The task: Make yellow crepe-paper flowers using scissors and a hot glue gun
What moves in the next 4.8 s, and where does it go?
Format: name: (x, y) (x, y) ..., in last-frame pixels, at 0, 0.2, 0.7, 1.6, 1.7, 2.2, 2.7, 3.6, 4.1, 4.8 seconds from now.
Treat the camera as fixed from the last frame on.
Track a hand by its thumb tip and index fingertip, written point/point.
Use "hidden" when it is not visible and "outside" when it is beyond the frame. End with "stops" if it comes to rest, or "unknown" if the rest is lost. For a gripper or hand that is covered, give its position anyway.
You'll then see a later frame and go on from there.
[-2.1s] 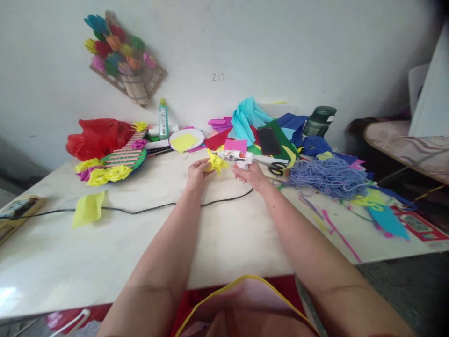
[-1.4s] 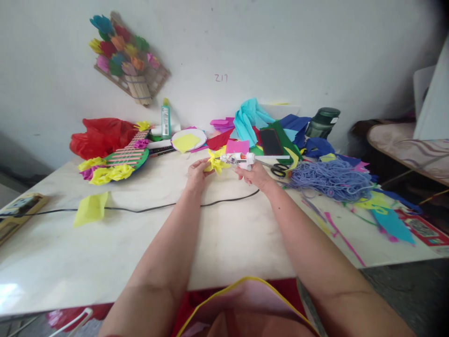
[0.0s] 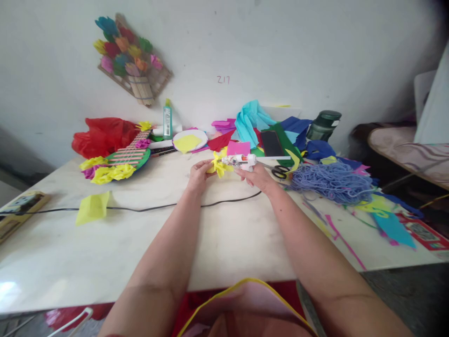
yellow crepe-paper flower: (220, 163) (220, 164) (220, 164) (215, 161) (210, 158) (199, 153) (212, 157) (225, 165) (225, 165) (227, 168)
white hot glue gun: (243, 162) (243, 162) (243, 162) (245, 160) (242, 159) (223, 170) (222, 166) hidden hidden hidden
thin wooden stick: hidden hidden hidden hidden hidden (263, 178) (263, 178) (241, 160) stops
left hand: (214, 163)/(215, 161) (214, 163)/(215, 161) (214, 163)/(214, 161) (208, 161)/(207, 159) (203, 159)/(202, 158) (191, 154)/(190, 153) (204, 156)/(203, 154) (219, 164)/(219, 162) (221, 166)/(220, 163) (222, 167)/(221, 164)
right hand: (233, 171)/(242, 176) (233, 170)/(243, 176) (234, 171)/(243, 175) (236, 168)/(242, 172) (237, 169)/(240, 170) (229, 176)/(223, 165) (225, 168)/(223, 166) (248, 160)/(245, 160) (243, 162)/(242, 162) (243, 162)/(242, 163)

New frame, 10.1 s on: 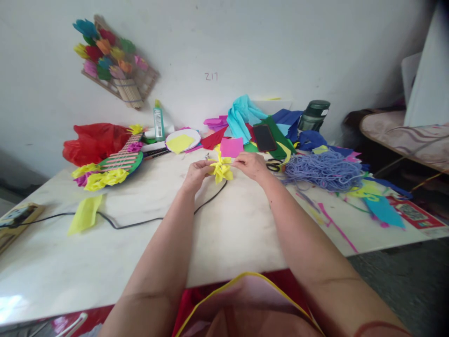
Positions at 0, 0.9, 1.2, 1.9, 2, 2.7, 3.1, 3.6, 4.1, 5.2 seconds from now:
thin wooden stick: (232, 162) (232, 163) (232, 163) (232, 160) (232, 160) hidden hidden hidden hidden (230, 152)
left hand: (216, 168)/(217, 165) (215, 166)/(215, 163) (214, 166)/(214, 163) (216, 167)/(216, 163) (217, 167)/(217, 164) (218, 168)/(217, 164) (218, 167)/(217, 164) (216, 167)/(216, 165) (216, 167)/(215, 164) (216, 167)/(212, 150)
right hand: (231, 163)/(233, 165) (234, 162)/(237, 165) (235, 163)/(237, 165) (233, 162)/(235, 164) (232, 162)/(235, 164) (230, 164)/(225, 160) (229, 166)/(218, 160) (232, 166)/(218, 164) (229, 166)/(221, 159) (230, 160)/(233, 167)

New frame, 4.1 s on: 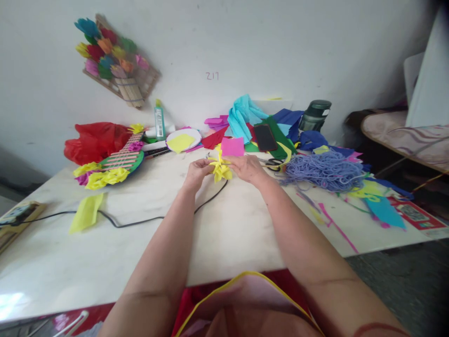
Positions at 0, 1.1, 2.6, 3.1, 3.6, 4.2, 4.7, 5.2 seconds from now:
thin wooden stick: hidden (231, 152) hidden hidden (224, 155) (222, 152) (218, 147) (220, 150)
left hand: (217, 167)/(215, 164) (217, 167)/(213, 150) (218, 164)/(217, 161) (218, 164)/(214, 165) (211, 161)/(210, 160) (215, 163)/(215, 159) (212, 163)/(213, 158) (213, 164)/(214, 155)
right hand: (230, 165)/(222, 158) (230, 159)/(234, 166) (227, 163)/(230, 169) (227, 162)/(228, 168) (225, 158)/(225, 157) (218, 161)/(220, 160) (219, 158)/(216, 155) (220, 160)/(220, 159)

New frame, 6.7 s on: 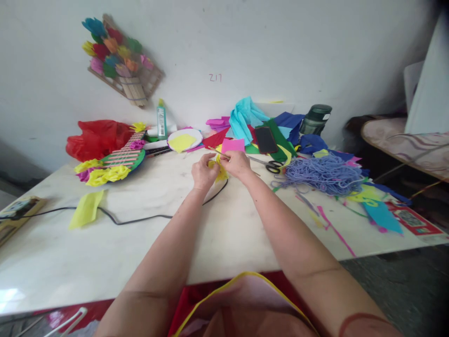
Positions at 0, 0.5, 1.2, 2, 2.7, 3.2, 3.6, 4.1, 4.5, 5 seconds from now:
thin wooden stick: (220, 153) (219, 154) (218, 159) (216, 164) (220, 156) stops
left hand: (216, 164)/(215, 156) (214, 165)/(212, 160) (220, 167)/(218, 160) (213, 170)/(214, 162) (218, 165)/(216, 167) stops
right hand: (222, 159)/(221, 162) (221, 160)/(219, 162) (222, 166)/(221, 166) (219, 171)/(220, 172) (221, 165)/(225, 167) stops

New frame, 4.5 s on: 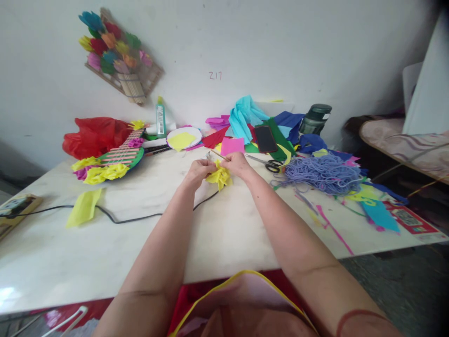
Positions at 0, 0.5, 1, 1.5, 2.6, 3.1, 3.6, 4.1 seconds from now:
right hand: (221, 164)/(226, 167) (221, 164)/(226, 167) (221, 164)/(224, 167) (218, 160)/(227, 165) (220, 160)/(215, 159) (220, 162)/(216, 162) stops

